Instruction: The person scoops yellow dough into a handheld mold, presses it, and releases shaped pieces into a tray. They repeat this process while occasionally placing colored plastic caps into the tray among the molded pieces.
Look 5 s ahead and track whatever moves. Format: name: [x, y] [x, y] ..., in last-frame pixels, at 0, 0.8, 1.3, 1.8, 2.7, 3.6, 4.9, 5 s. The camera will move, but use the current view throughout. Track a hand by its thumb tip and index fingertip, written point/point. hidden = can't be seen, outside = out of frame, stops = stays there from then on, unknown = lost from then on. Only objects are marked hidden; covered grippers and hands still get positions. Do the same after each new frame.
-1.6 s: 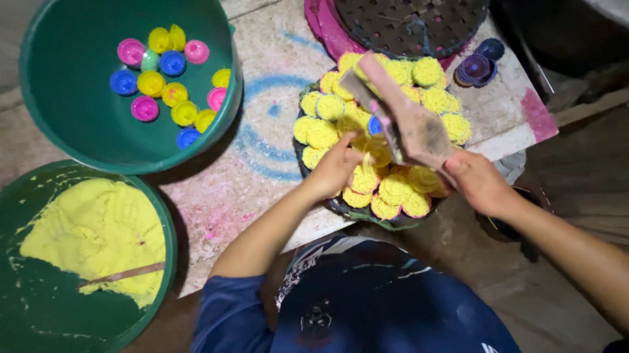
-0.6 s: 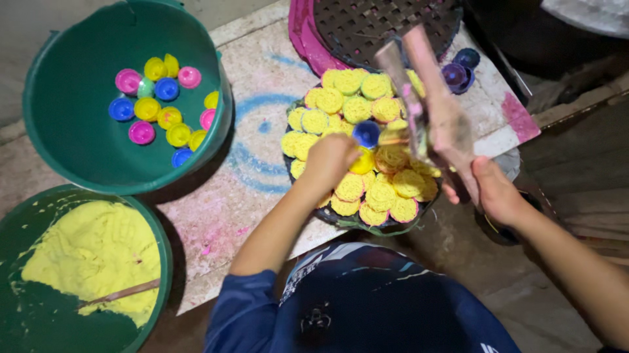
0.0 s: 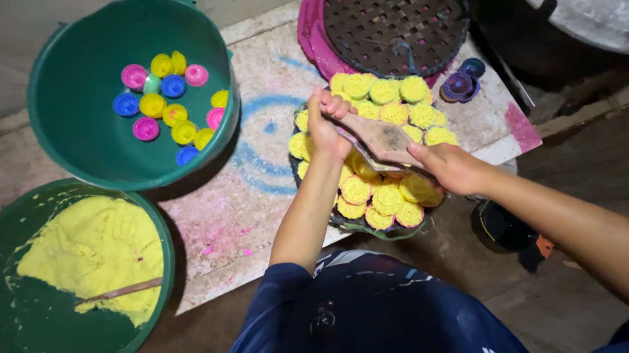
wooden dough press: [385, 143] [392, 127] [407, 113] [362, 333] outside outside outside outside
wooden spatula: [122, 291] [122, 291] [122, 291] [122, 291] hidden [166, 302] outside outside
left hand: [316, 89]/[324, 105] [328, 71]/[335, 85] [361, 153]/[343, 121] [400, 336]/[418, 310] outside outside outside outside
right hand: [414, 146]/[428, 180] [422, 135]/[429, 148] [437, 131]/[441, 149] [424, 343]/[419, 275] outside [150, 334]/[142, 331] outside outside

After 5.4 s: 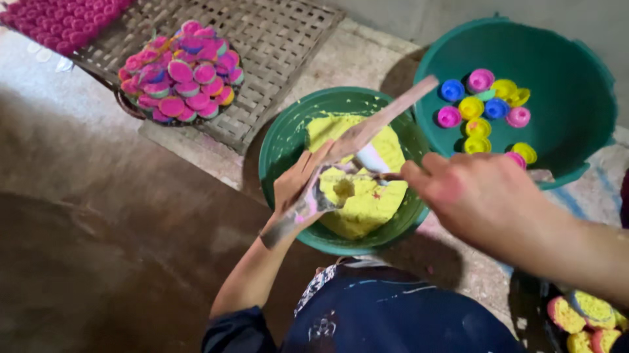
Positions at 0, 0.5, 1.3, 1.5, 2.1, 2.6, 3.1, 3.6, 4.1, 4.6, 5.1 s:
wooden dough press: [329, 176] [299, 156] [286, 124] [332, 124] outside outside outside outside outside outside outside
wooden spatula: [383, 176] [376, 157] [368, 198] [366, 194] [363, 183] stops
left hand: [341, 191]/[324, 143] [326, 160]/[304, 128] [310, 126]/[281, 99] [339, 161]/[340, 149] outside outside outside outside outside outside outside
right hand: [446, 197]/[423, 180] [409, 182]/[392, 161] [375, 207]/[363, 185] [392, 193]/[388, 162] outside outside outside outside outside outside outside

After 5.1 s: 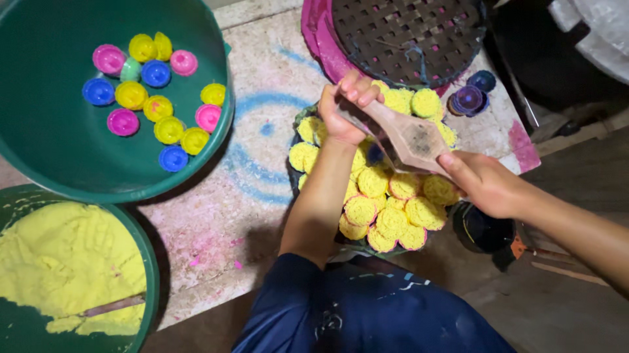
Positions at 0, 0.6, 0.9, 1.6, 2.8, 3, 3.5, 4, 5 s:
wooden dough press: [411, 142] [418, 133] [416, 131] [423, 124] [410, 57] stops
yellow plastic cup: [213, 94] [213, 94] [213, 94] [213, 94] [213, 94] [213, 94] [212, 123] [219, 157] [199, 191]
bright pink plastic cup: [123, 122] [123, 122] [123, 122] [123, 122] [123, 122] [123, 122] hidden hidden [173, 199]
left hand: [338, 84]/[343, 90] [345, 72]/[350, 82] [343, 71]/[347, 79] [365, 90]/[384, 104] [159, 283]/[155, 257] [110, 220]/[110, 203] [131, 169]/[131, 147] [176, 186]/[184, 158] [173, 211]/[187, 201]
right hand: [446, 155]/[447, 176] [447, 150]/[448, 166] [444, 148]/[443, 169] [459, 151]/[459, 172] [264, 78]/[258, 61] [209, 126]/[192, 121] [194, 116]/[198, 113] [209, 168]/[204, 157] [168, 209]/[173, 202]

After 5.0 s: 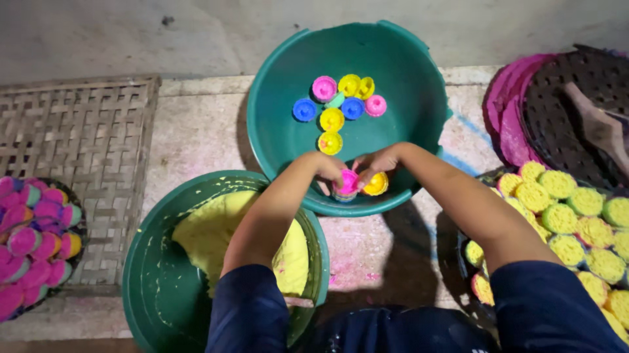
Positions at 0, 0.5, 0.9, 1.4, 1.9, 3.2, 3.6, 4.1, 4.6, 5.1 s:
yellow plastic cup: [374, 182] [453, 150] [582, 212] [587, 289] [513, 246] [428, 241] [442, 240] [547, 278] [593, 199] [619, 182]
light pink plastic cup: hidden [453, 158] [612, 234] outside [528, 260] [441, 256] [461, 254] [628, 305] outside outside
bright pink plastic cup: [346, 181] [381, 153] hidden hidden hidden hidden hidden hidden hidden hidden
blue plastic cup: hidden hidden hidden hidden hidden hidden hidden [456, 269] [444, 261] [434, 255]
left hand: [343, 192]/[350, 187] [390, 163]/[380, 135] [521, 218]/[521, 197] [536, 289]/[518, 253] [478, 261]/[480, 238] [398, 261]/[405, 235] [415, 258]/[420, 230] [442, 267]/[456, 250] [429, 258]/[444, 240] [421, 255]/[432, 235]
right hand: [356, 188]/[352, 183] [452, 135]/[426, 138] outside/[600, 195] [603, 317]/[611, 286] [612, 310]/[599, 306] [498, 263]/[495, 255] [520, 272]/[500, 243] [535, 301]/[537, 246] [575, 217]/[606, 182] [610, 206]/outside

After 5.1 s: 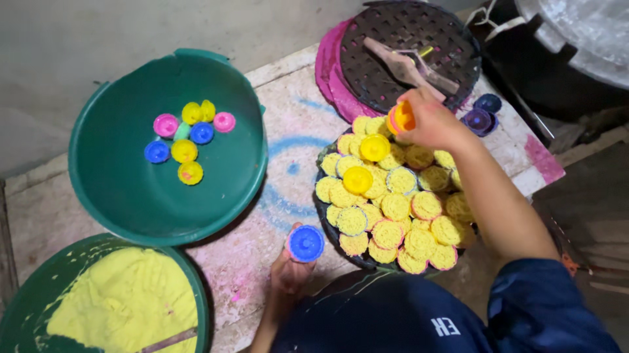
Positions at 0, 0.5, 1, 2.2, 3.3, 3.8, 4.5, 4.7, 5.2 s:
yellow plastic cup: [404, 116] [427, 124] [447, 148] hidden [444, 156] stops
light pink plastic cup: [395, 119] [418, 126] [432, 129] stops
blue plastic cup: [306, 243] [304, 241] [309, 241] [412, 143] [376, 218] [381, 222] stops
yellow plastic cup: hidden hidden hidden [333, 233] [327, 233] [398, 194] [385, 194] stops
blue plastic cup: hidden hidden hidden hidden hidden [357, 219] [350, 240] [351, 235] [423, 222]
left hand: [286, 251]/[300, 226] [286, 248]/[299, 223] [289, 247]/[302, 222] [316, 237]/[328, 213] [310, 239]/[323, 213] [354, 212]/[363, 202] [351, 237]/[359, 218] [347, 229]/[358, 214] [374, 197]/[383, 188]
right hand: [399, 140]/[401, 102] [426, 147]/[419, 111] [445, 168]/[452, 120] [407, 159]/[416, 118] [371, 245]/[379, 178] [408, 180]/[402, 161] [395, 189]/[397, 153] [399, 189]/[406, 152] [417, 243]/[416, 185]

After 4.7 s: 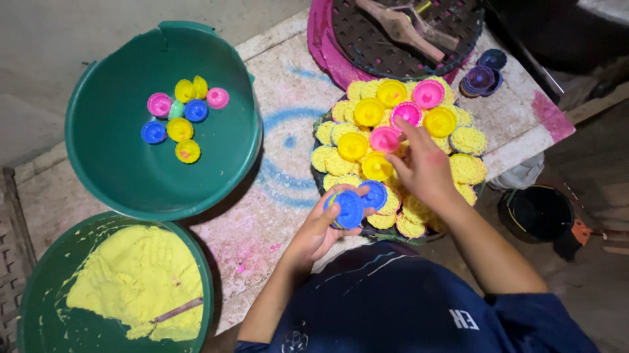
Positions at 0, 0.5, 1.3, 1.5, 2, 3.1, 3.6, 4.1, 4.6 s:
yellow plastic cup: [352, 146] [352, 146] [352, 146] [352, 146] [353, 147] [318, 177] stops
blue plastic cup: [345, 209] [420, 191] [439, 144] [423, 146] [410, 167] stops
pink plastic cup stack: [160, 105] [160, 105] [160, 105] [160, 105] [160, 105] [160, 105] [160, 105] [173, 130] [148, 162]
blue plastic cup stack: [153, 131] [153, 131] [153, 131] [153, 131] [153, 131] [153, 131] [153, 131] [153, 131] [225, 151]
left hand: [337, 202]/[350, 186] [365, 169]/[375, 159] [327, 186]/[330, 176] [319, 192]/[322, 180] [232, 232]/[228, 219] [131, 319]/[129, 306] outside/[83, 345] outside/[125, 338] [101, 352]/[99, 333]
right hand: [391, 159]/[399, 120] [409, 214]/[407, 154] [420, 167]/[455, 100] [412, 164]/[440, 103] [361, 152]/[348, 127] [256, 200]/[212, 182] [245, 195]/[223, 188] [160, 152]/[145, 122] [134, 186]/[110, 162]

